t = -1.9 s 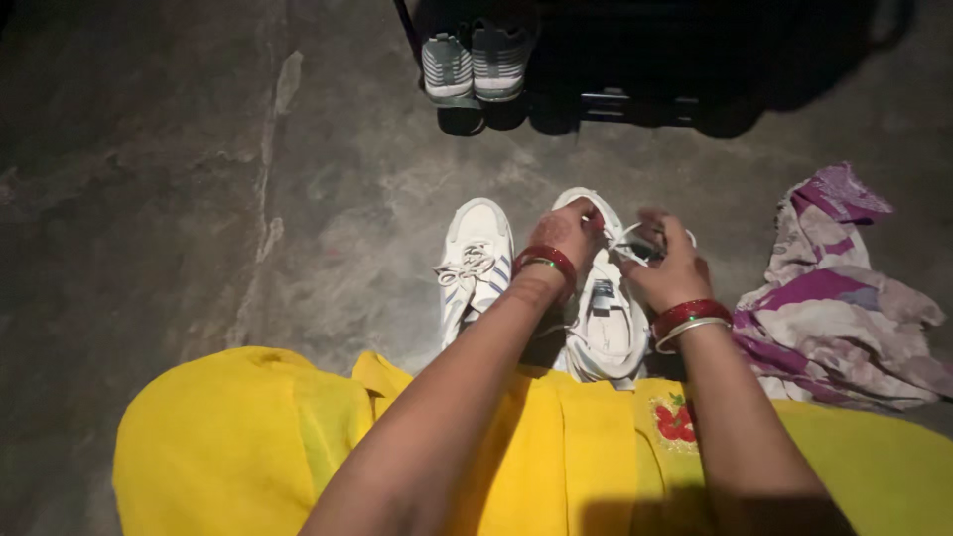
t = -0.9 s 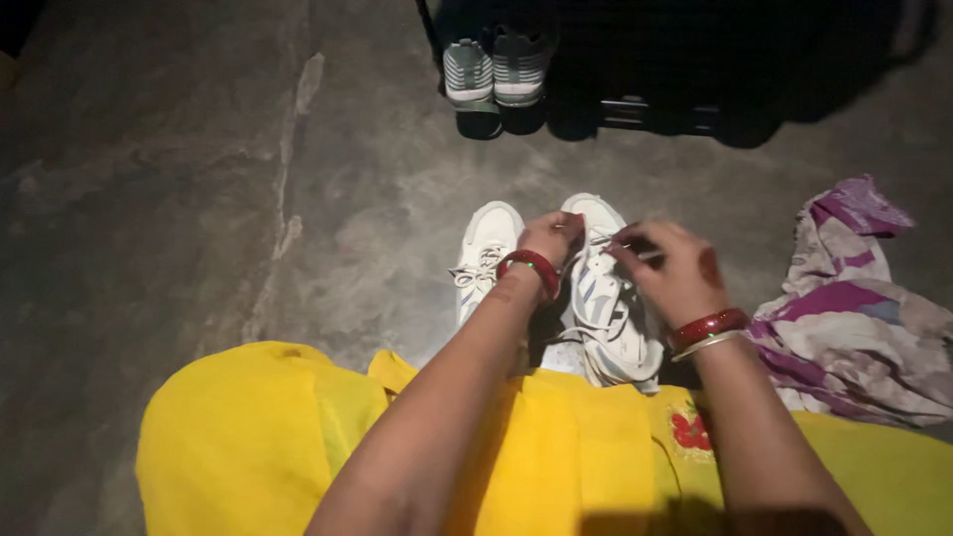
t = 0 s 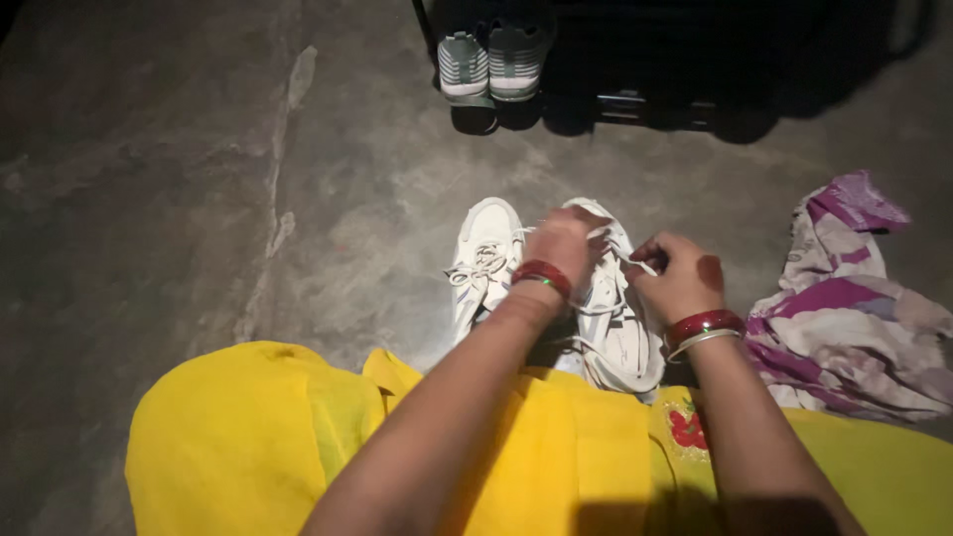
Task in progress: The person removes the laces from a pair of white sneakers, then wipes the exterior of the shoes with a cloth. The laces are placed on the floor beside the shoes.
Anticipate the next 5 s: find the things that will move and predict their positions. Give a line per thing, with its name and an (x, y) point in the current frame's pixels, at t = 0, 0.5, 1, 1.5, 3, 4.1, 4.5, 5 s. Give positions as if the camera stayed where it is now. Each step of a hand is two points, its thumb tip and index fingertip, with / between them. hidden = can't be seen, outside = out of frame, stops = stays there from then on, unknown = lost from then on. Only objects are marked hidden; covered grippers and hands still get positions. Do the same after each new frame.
white sneaker with grey stripes: (610, 295) (607, 297) (615, 297) (606, 300) (615, 295) (619, 296) (630, 296) (621, 296)
white shoelace: (614, 261) (596, 249) (622, 258) (587, 243) (605, 259) (606, 259) (649, 251) (615, 260)
left hand: (596, 248)/(606, 224) (549, 196)/(548, 189) (607, 253)/(610, 236) (532, 216)/(539, 213) (627, 286)/(605, 238) (598, 287)/(588, 283) (591, 282)/(583, 277) (580, 277)/(583, 281)
right hand: (627, 268)/(639, 257) (637, 268)/(647, 263) (626, 267)/(640, 258) (632, 266)/(643, 260) (630, 277)/(619, 250) (624, 271)/(631, 251) (711, 232)/(713, 230) (628, 265)/(629, 238)

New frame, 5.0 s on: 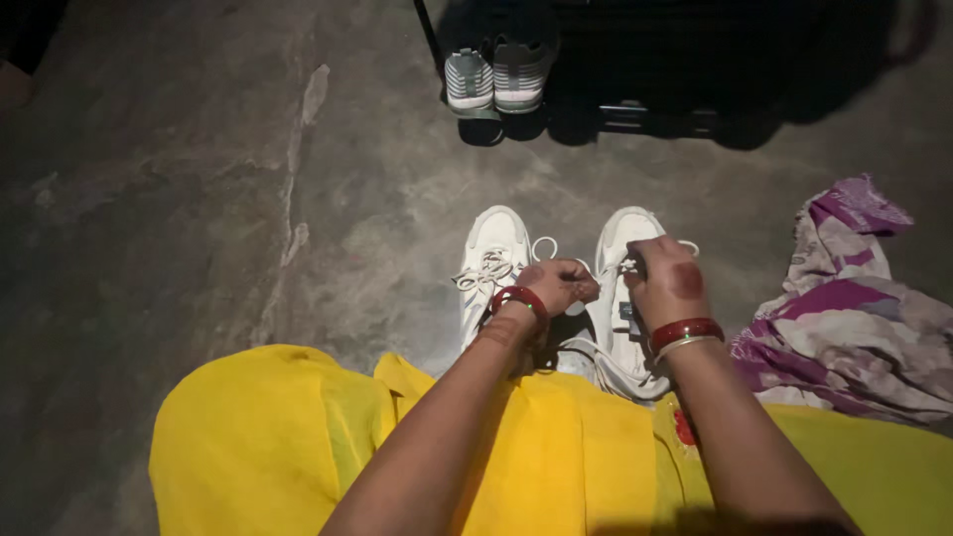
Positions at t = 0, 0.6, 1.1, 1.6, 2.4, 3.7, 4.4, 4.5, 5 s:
white shoelace: (618, 266) (641, 256) (613, 267) (661, 257) (623, 259) (645, 254) (712, 244) (710, 245) (696, 249)
left hand: (585, 284)/(587, 288) (584, 284)/(583, 285) (581, 285)/(578, 286) (582, 284)/(583, 286) (591, 281)/(587, 282) (589, 282)/(589, 284) (590, 286)/(588, 282) (596, 285)/(594, 263) (640, 274)/(619, 232)
right hand: (630, 272)/(631, 245) (703, 232)/(701, 227) (635, 279)/(637, 260) (744, 217)/(760, 220) (627, 274)/(630, 257) (662, 244)/(668, 239) (636, 277)/(682, 252) (633, 285)/(682, 252) (639, 277)/(642, 249)

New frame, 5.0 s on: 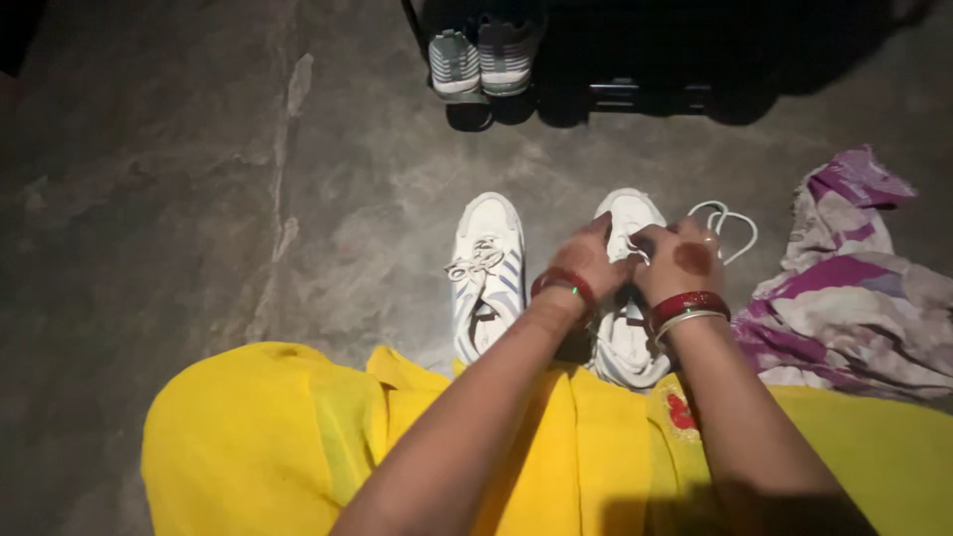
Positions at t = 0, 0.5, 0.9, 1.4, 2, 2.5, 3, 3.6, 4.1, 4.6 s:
white shoelace: (692, 235) (680, 234) (692, 235) (692, 236) (671, 228) (691, 235) (667, 221) (696, 235) (697, 236) (684, 240)
left hand: (636, 262)/(614, 220) (597, 288)/(603, 237) (594, 290)/(605, 240) (593, 293)/(606, 242) (591, 294)/(603, 242) (594, 295)/(606, 242) (593, 296)/(606, 241) (596, 299)/(613, 242) (598, 300)/(615, 242) (595, 301)/(608, 247)
right hand: (636, 265)/(638, 237) (728, 203)/(731, 200) (636, 239)/(631, 212) (653, 242)/(647, 234) (643, 244)/(642, 216) (629, 252)/(632, 238) (690, 206)/(703, 199) (626, 245)/(630, 227) (634, 237)/(633, 225) (711, 219)/(731, 197)

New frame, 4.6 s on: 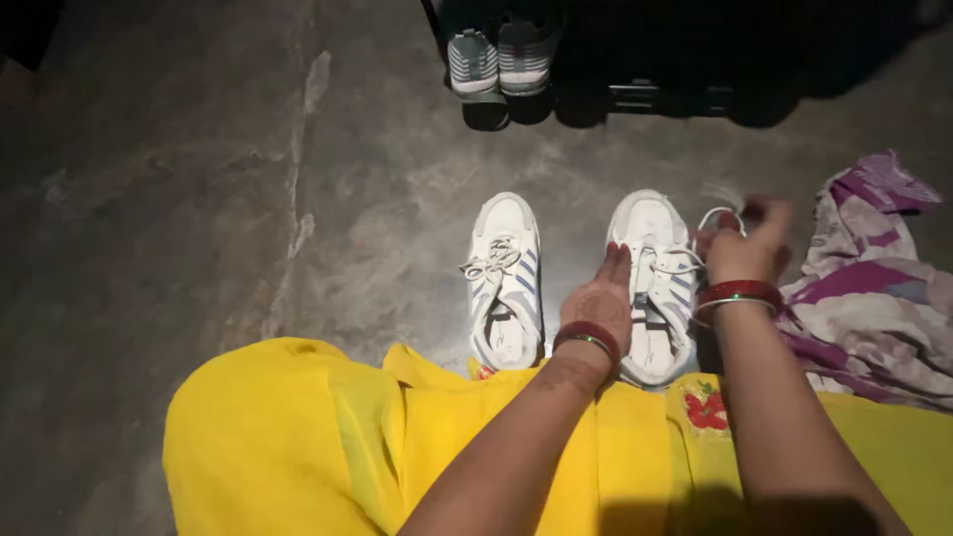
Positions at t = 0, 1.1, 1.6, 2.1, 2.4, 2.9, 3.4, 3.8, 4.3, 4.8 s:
white sneaker with grey stripes: (652, 289) (609, 284) (617, 283) (616, 287) (612, 286) (613, 287) (610, 286) (606, 284) (610, 296) (616, 286)
white shoelace: (700, 241) (708, 231) (720, 227) (744, 251) (707, 227) (744, 253) (721, 232) (742, 247) (739, 250) (721, 236)
left hand: (608, 302)/(622, 247) (569, 281)/(594, 237) (573, 289)/(608, 250) (574, 287)/(608, 248) (571, 291)/(606, 249) (574, 289)/(606, 251) (572, 290)/(605, 251) (573, 288)/(606, 251) (617, 274)/(615, 237) (610, 253)/(616, 236)
right hand: (728, 220)/(750, 198) (695, 232)/(704, 208) (702, 213)/(710, 208) (653, 239)/(648, 217) (719, 217)/(725, 214) (644, 249)/(633, 223) (727, 240)/(747, 222) (682, 232)/(677, 222) (602, 248)/(600, 230) (703, 238)/(743, 198)

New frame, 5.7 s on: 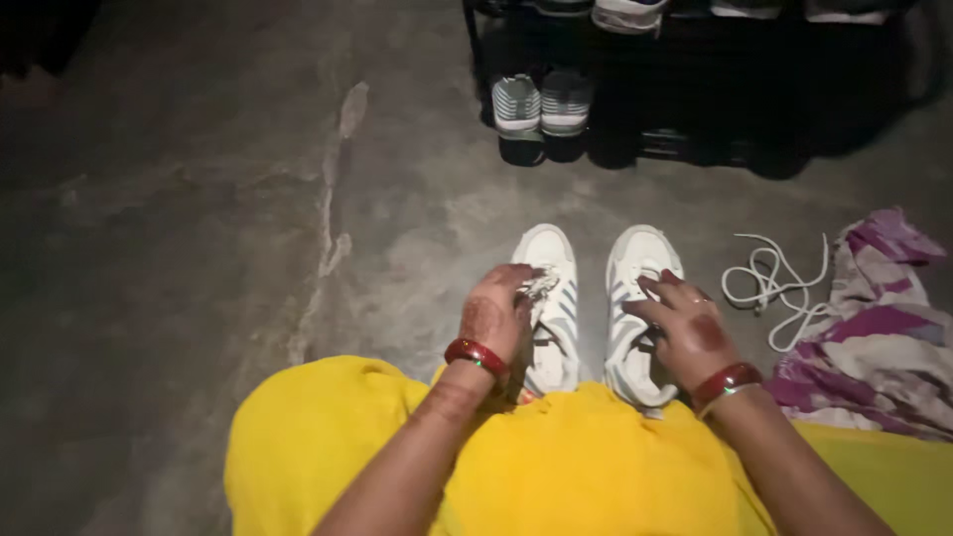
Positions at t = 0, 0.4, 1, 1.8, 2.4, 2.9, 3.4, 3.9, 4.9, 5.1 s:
white sneaker with grey stripes: (643, 313) (564, 302) stops
white shoelace: (542, 283) (541, 287) (559, 283) (560, 286) (564, 278) (579, 276) (567, 274) (557, 266) (571, 281) (570, 281)
left hand: (525, 300)/(537, 274) (516, 304)/(509, 284) (537, 297)/(537, 271) (545, 299)/(547, 283) (549, 283)/(549, 268) (568, 308)/(564, 291) (560, 300)/(560, 280) (538, 273)/(541, 261) (534, 307)/(524, 267) (536, 310)/(549, 288)
right hand: (667, 337)/(631, 308) (573, 328)/(576, 280) (578, 321)/(589, 294) (567, 301)/(567, 286) (587, 274)/(585, 266) (668, 194)/(668, 187) (646, 237)/(660, 209) (617, 258)/(607, 255) (601, 313)/(626, 281) (597, 314)/(620, 261)

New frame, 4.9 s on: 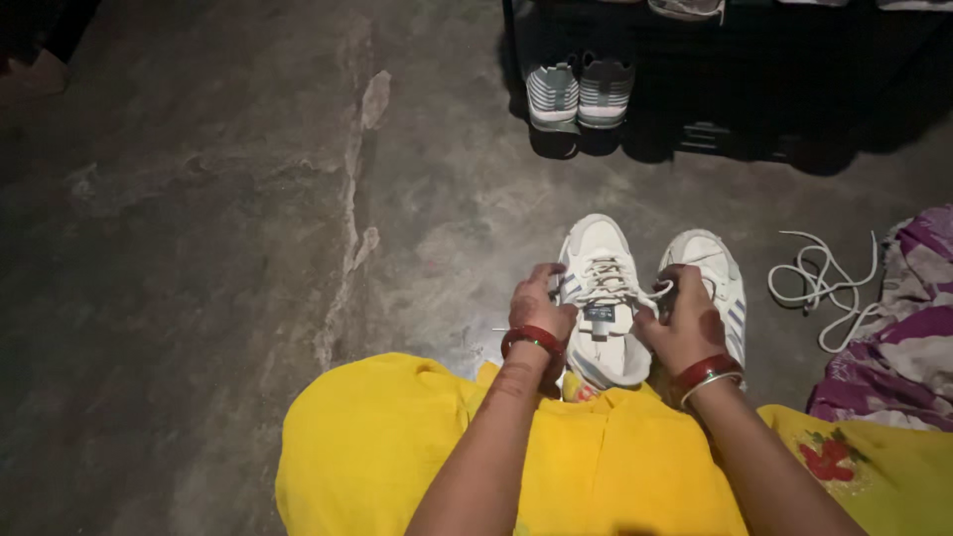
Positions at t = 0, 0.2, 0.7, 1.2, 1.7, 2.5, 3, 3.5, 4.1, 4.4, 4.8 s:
left hand: (571, 307)/(560, 266) (575, 310)/(588, 288) (593, 290)/(591, 283) (580, 254)/(591, 257) (570, 246)/(573, 217) (533, 222)/(529, 235) (610, 301)/(567, 243) (619, 318)/(618, 282) (629, 323)/(624, 298) (588, 250)/(575, 251) (585, 248)/(596, 255)
right hand: (641, 314)/(666, 282) (637, 316)/(663, 262) (628, 319)/(661, 274) (630, 318)/(659, 274) (634, 317)/(659, 274) (634, 311)/(662, 289) (646, 307)/(650, 299) (646, 304)/(654, 296) (642, 306)/(649, 295) (643, 306)/(651, 299) (646, 302)/(658, 297)

